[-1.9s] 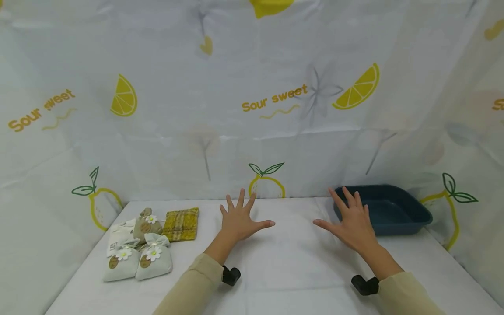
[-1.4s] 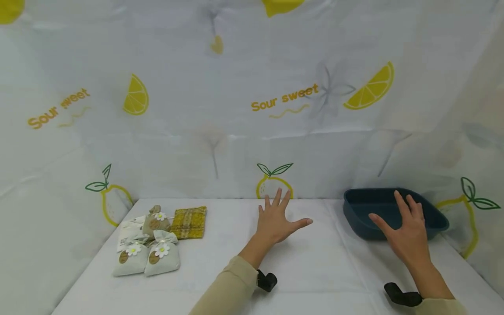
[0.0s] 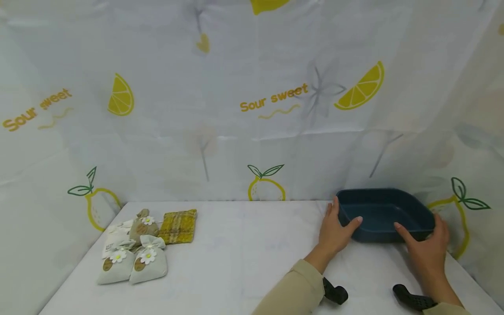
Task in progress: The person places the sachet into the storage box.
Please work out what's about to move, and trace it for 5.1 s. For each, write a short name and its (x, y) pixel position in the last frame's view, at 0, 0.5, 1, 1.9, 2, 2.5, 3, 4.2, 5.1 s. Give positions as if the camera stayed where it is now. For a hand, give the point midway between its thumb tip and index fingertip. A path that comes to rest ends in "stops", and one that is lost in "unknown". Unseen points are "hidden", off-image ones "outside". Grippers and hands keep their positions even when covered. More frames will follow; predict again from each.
dark blue storage box: (384, 215) (380, 216) (369, 221) (335, 221) (331, 221) (299, 221) (270, 225) (260, 226) (260, 226)
left hand: (356, 208) (353, 211) (340, 213) (305, 215) (301, 215) (268, 216) (238, 220) (211, 210) (204, 213)
right hand: (428, 220) (427, 220) (416, 220) (375, 219) (370, 219) (337, 222) (308, 224) (297, 226) unknown

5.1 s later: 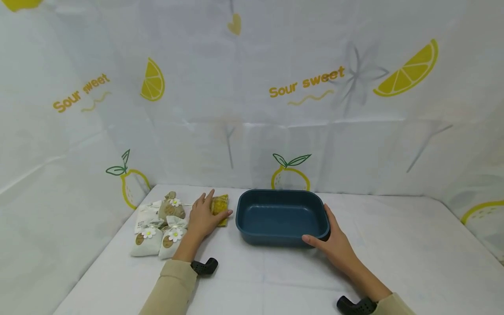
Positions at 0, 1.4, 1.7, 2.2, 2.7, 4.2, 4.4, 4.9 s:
yellow plaid sachet: (217, 208) (220, 207) (221, 203) (233, 198) (254, 199) (270, 218) (270, 218) (262, 218)
left hand: (227, 201) (232, 205) (233, 200) (245, 196) (265, 199) (281, 217) (280, 215) (252, 195)

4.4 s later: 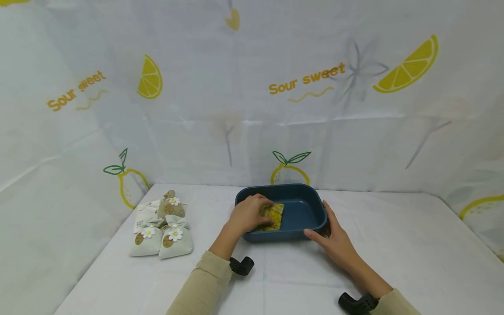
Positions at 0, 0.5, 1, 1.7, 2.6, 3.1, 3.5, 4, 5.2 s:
brown burlap sachet with daisy: (171, 207) (171, 207) (171, 207) (171, 207) (176, 200) (191, 190) (205, 187) (225, 187) (278, 192)
left hand: (281, 213) (253, 194) (208, 188) (190, 198) (190, 195) (206, 189) (221, 185) (241, 186) (297, 192)

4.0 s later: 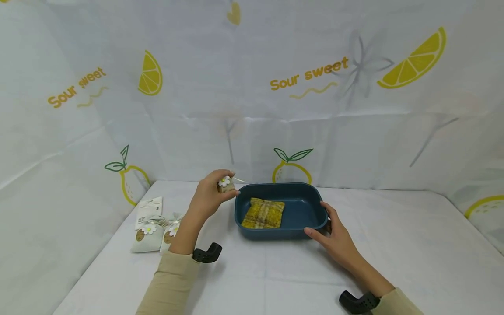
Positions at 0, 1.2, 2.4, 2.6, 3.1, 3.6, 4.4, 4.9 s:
brown burlap sachet with daisy: (225, 185) (280, 189) (286, 204) stops
left hand: (242, 184) (298, 190) (301, 207) (301, 206) (297, 201) (262, 204) (207, 219) (198, 227)

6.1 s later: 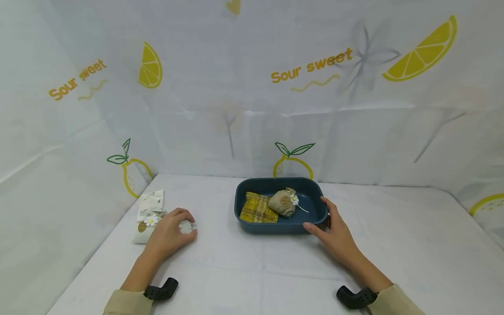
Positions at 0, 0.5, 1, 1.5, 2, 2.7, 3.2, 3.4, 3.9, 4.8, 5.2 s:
white cloth sachet with daisy: (185, 227) (194, 219) (225, 205) (261, 199) (276, 202) (281, 207) (280, 209) (281, 208) (274, 210) stops
left hand: (199, 229) (210, 220) (240, 207) (276, 201) (292, 206) (297, 212) (298, 214) (299, 214) (292, 210) (218, 216) (180, 215)

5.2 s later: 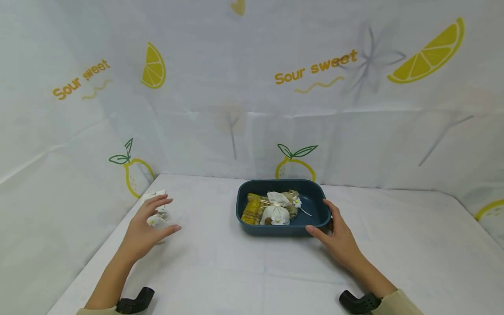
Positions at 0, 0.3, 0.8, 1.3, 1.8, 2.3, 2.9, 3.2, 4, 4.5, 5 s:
white cloth sachet with daisy: (155, 227) (155, 227) (155, 227) (156, 228) (157, 228) (158, 227) (179, 217) (194, 213) (272, 199) (303, 201) (311, 205)
left hand: (181, 216) (170, 218) (172, 228) (173, 228) (175, 229) (173, 229) (194, 216) (210, 213) (284, 199) (319, 204) (326, 208)

